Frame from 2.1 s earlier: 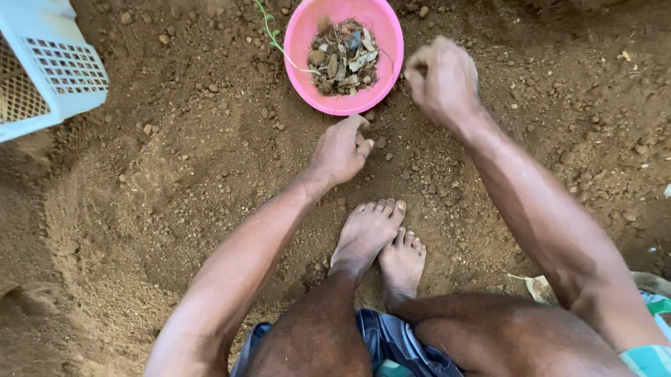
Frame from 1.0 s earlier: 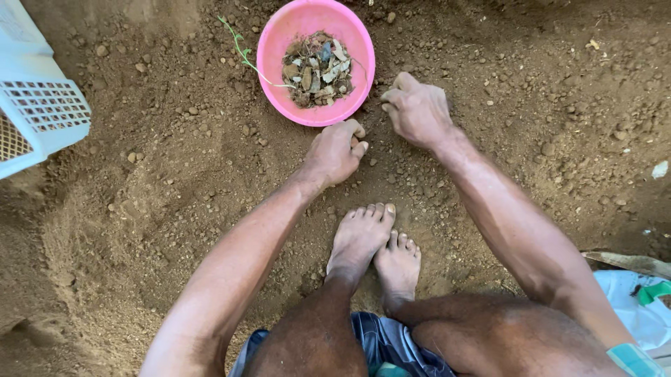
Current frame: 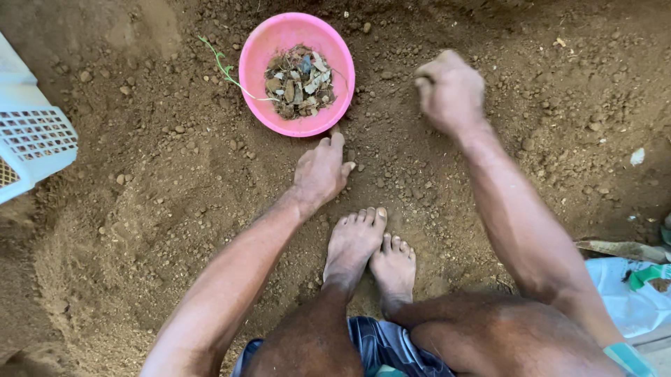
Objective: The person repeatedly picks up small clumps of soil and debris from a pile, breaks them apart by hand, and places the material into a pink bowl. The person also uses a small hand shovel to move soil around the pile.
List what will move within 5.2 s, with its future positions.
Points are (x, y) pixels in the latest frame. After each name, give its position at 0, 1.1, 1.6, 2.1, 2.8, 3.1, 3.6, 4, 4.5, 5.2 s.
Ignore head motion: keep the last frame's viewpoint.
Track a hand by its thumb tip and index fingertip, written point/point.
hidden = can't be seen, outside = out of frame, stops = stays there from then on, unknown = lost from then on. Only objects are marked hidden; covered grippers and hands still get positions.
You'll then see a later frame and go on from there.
small brown soil clump: hidden (434, 77) (447, 71) hidden hidden hidden hidden hidden hidden hidden
left hand: (349, 166)/(335, 136) (368, 149)/(362, 135) (368, 149)/(361, 136) (369, 147)/(361, 136) (363, 150)/(355, 139) (361, 154)/(352, 143) (347, 168)/(361, 150) (339, 169)/(355, 154) (329, 141)/(342, 111) (415, 145)/(409, 143)
right hand: (417, 77)/(414, 81) (450, 67)/(447, 70) (437, 85)/(440, 82) (443, 77)/(441, 74) (443, 76)/(440, 80) (433, 64)/(431, 66) (379, 86)/(378, 46) (415, 181)/(410, 171) (523, 140)/(514, 146) (519, 178)/(519, 173)

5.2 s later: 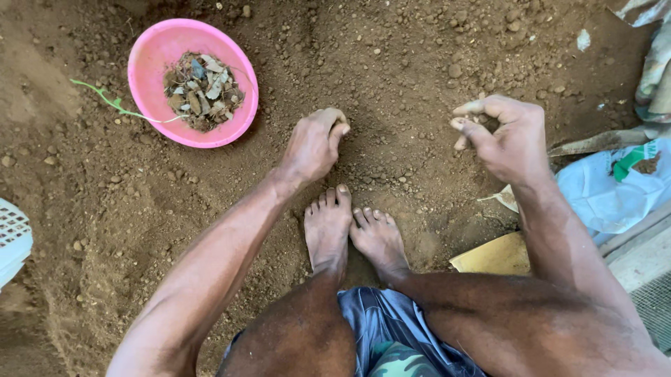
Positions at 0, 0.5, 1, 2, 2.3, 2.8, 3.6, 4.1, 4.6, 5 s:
left hand: (345, 124)/(342, 123) (360, 108)/(353, 114) (352, 103)/(346, 83) (329, 114)/(323, 92) (317, 139)/(307, 118) (313, 168)/(279, 140) (320, 122)/(315, 129) (313, 124)/(313, 107) (320, 156)/(332, 146) (315, 113)/(310, 125)
right hand: (458, 121)/(457, 116) (469, 124)/(461, 119) (474, 89)/(463, 87) (405, 130)/(406, 128) (312, 102)/(308, 96) (356, 130)/(347, 88) (420, 15)/(430, 30) outside/(397, 11) (395, 73)/(398, 81) (389, 108)/(389, 117)

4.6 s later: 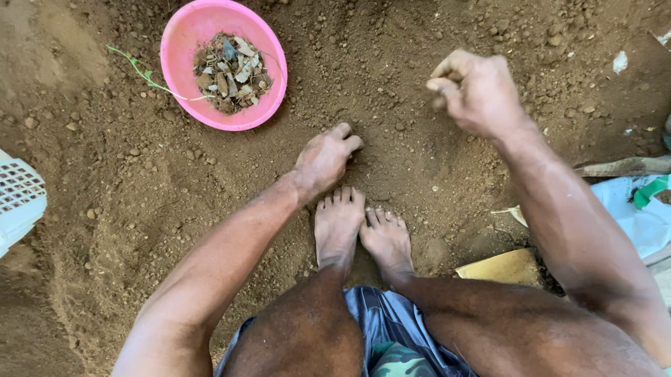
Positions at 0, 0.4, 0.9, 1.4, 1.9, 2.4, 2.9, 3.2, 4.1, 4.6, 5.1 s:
left hand: (344, 152)/(357, 144) (345, 110)/(338, 121) (345, 115)/(345, 114) (351, 128)/(343, 120) (312, 131)/(312, 119) (312, 140)/(303, 137) (373, 137)/(364, 121) (361, 118)/(356, 86) (364, 141)/(358, 137) (377, 120)/(379, 116) (382, 117)/(382, 115)
right hand: (434, 79)/(435, 87) (421, 112)/(420, 122) (428, 140)/(430, 150) (397, 58)/(400, 64) (364, 62)/(364, 61) (340, 137)/(340, 134) (495, 58)/(511, 51) (399, 154)/(393, 132) (461, 157)/(454, 151) (516, 152)/(512, 137) (490, 154)/(496, 159)

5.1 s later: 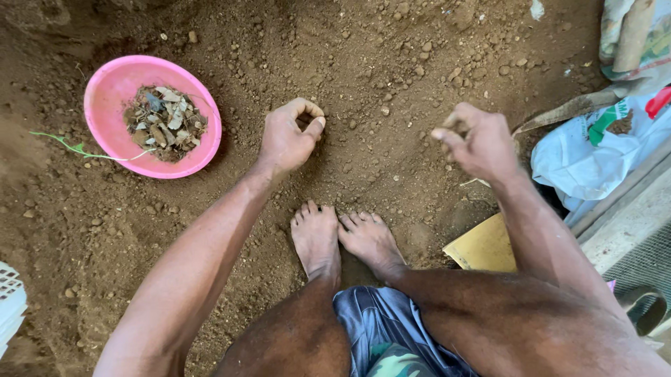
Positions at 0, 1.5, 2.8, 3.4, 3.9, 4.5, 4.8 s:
left hand: (322, 121)/(321, 119) (302, 127)/(299, 123) (262, 119)/(260, 112) (270, 131)/(269, 126) (263, 151)/(263, 143) (259, 127)/(249, 115) (290, 101)/(274, 80)
right hand: (436, 129)/(445, 132) (384, 142)/(382, 132) (345, 94)/(346, 92) (355, 110)/(350, 105) (262, 124)/(256, 113) (343, 185)/(326, 164) (401, 149)/(377, 133)

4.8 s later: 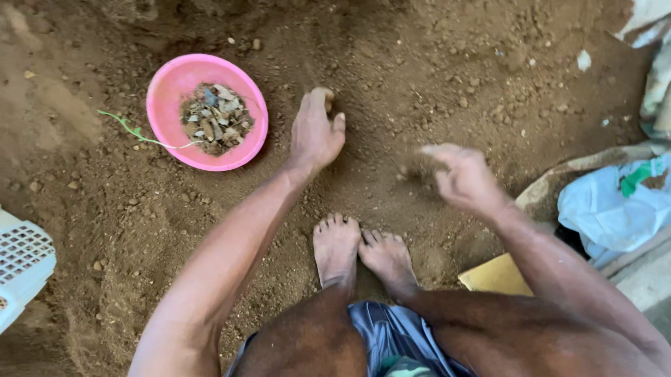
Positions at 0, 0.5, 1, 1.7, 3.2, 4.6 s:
left hand: (340, 115)/(329, 95) (389, 136)/(384, 96) (390, 160)/(382, 130) (363, 133)/(372, 132) (351, 132)/(347, 125) (340, 133)/(342, 133)
right hand: (439, 169)/(418, 153) (462, 179)/(461, 170) (438, 139)/(438, 128) (349, 122)/(344, 101) (454, 159)/(446, 151) (525, 125)/(521, 115)

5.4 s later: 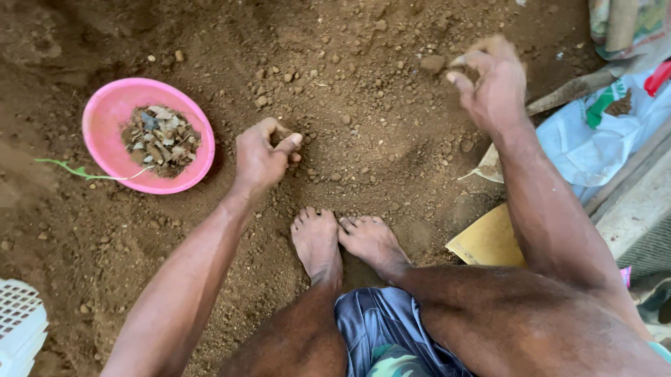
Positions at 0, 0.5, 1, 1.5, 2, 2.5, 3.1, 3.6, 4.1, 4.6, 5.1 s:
left hand: (297, 136)/(292, 139) (289, 142)/(289, 136) (284, 138)/(272, 126) (279, 140)/(271, 128) (276, 140)/(269, 129) (268, 144)/(261, 133) (259, 170)/(253, 157) (252, 174)/(248, 160) (256, 174)/(252, 164) (251, 178)/(247, 171) (263, 173)/(258, 164)
right hand: (454, 72)/(450, 65) (390, 93)/(390, 90) (391, 85)/(391, 87) (363, 126)/(361, 121) (340, 73)/(335, 70) (336, 70)/(336, 66) (192, 99)/(169, 83) (329, 148)/(328, 145) (328, 146)/(324, 148) (299, 138)/(298, 142) (327, 173)/(314, 164)

